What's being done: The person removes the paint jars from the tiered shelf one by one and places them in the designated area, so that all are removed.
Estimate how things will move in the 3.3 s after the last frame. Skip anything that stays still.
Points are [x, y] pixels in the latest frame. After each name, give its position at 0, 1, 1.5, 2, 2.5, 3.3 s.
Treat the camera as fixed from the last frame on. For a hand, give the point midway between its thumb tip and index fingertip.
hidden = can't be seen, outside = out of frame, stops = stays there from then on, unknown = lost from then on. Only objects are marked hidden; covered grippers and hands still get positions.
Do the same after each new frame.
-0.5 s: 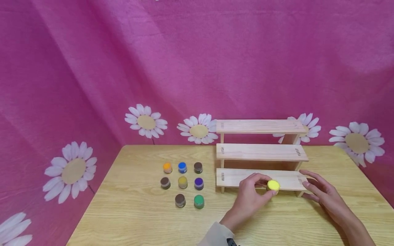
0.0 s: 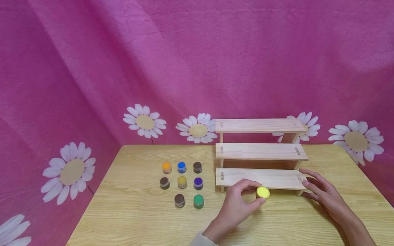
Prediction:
paint jar with bright yellow lid: [263, 193] [225, 200] [201, 200] [177, 198] [165, 201] [161, 200]
left hand: [263, 190] [227, 196] [205, 195] [181, 195] [169, 197] [166, 197]

